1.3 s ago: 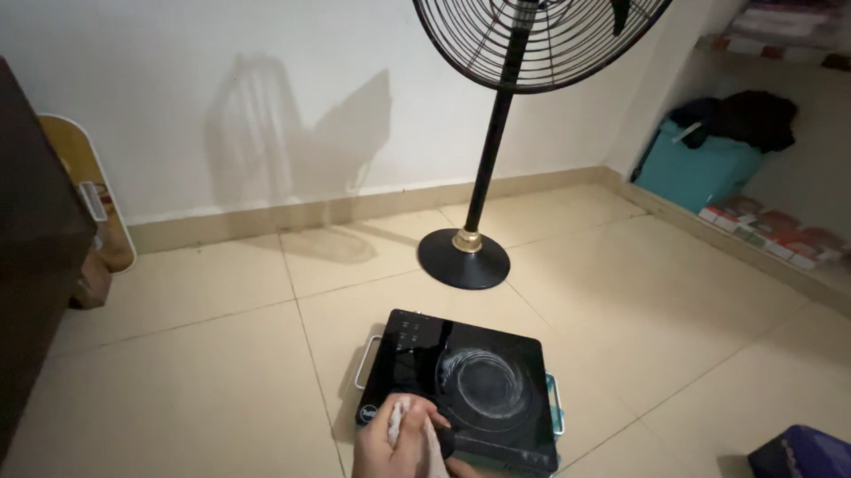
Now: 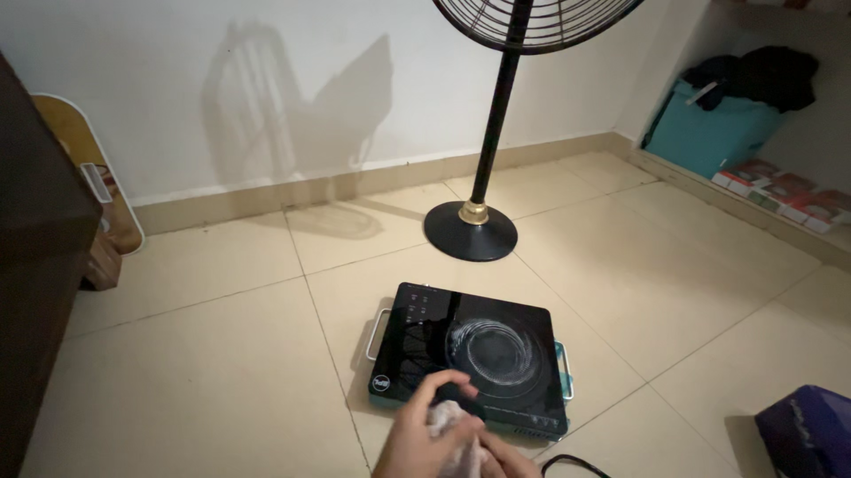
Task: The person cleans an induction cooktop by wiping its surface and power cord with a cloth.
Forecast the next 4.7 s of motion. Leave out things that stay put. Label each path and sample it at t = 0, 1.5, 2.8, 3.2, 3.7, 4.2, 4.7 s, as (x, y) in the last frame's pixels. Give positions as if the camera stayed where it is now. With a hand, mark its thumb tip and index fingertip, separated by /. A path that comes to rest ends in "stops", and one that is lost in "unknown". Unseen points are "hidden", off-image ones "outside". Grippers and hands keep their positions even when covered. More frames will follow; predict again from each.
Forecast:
off-white cleaning cloth: (455, 438) (461, 464) (466, 368) (472, 345) (483, 352) (470, 343) (495, 392)
black power cord with plug: (465, 406) (473, 431) (490, 355) (497, 347) (501, 341) (565, 302) (500, 309)
left hand: (471, 417)/(464, 389) (445, 382)/(470, 381) (490, 344)/(492, 329) (497, 335)/(502, 326) (476, 310)/(477, 302) (436, 302)/(444, 305) (485, 350)/(494, 327)
right hand: (480, 455)/(475, 437) (486, 473)/(481, 455) (496, 364)/(481, 360) (500, 360)/(490, 351) (516, 365)/(503, 365) (562, 318)/(570, 342) (523, 342)/(498, 318)

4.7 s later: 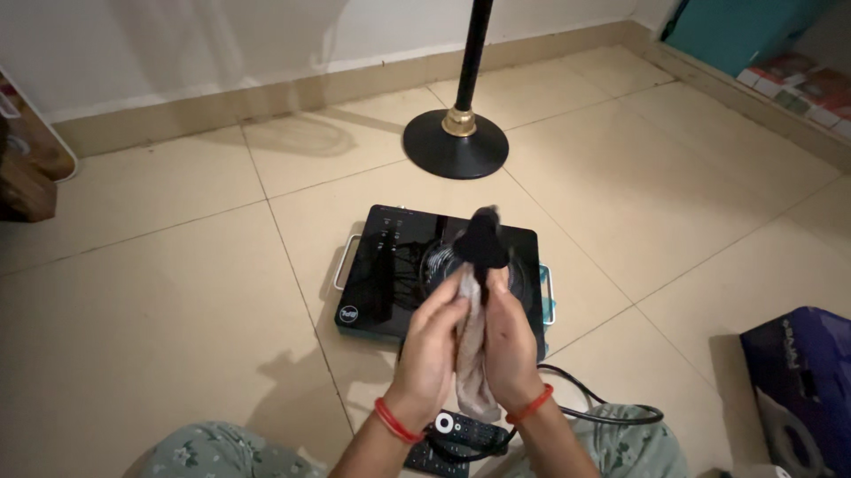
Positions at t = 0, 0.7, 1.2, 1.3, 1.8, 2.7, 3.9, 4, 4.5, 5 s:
off-white cleaning cloth: (471, 343) (485, 355) (524, 370) (520, 379) (475, 378) (420, 314) (412, 247) (424, 240) (435, 242) (433, 248)
black power cord with plug: (481, 243) (517, 267) (551, 262) (579, 257) (650, 253) (505, 302) (528, 185) (522, 182) (498, 210) (489, 208)
left hand: (459, 295)/(473, 264) (503, 310)/(494, 278) (542, 292)/(519, 311) (542, 306)/(516, 322) (511, 314)/(479, 324) (480, 262)/(454, 249) (405, 220)/(397, 212) (412, 209)/(409, 203) (434, 208)/(429, 208) (422, 213)/(427, 217)
right hand: (507, 283)/(479, 252) (542, 215)/(500, 235) (606, 200)/(568, 246) (647, 193)/(604, 235) (751, 203)/(701, 227) (488, 278)/(499, 236) (570, 177)/(568, 188) (561, 182)/(557, 193) (532, 227)/(523, 230) (512, 227)/(533, 232)

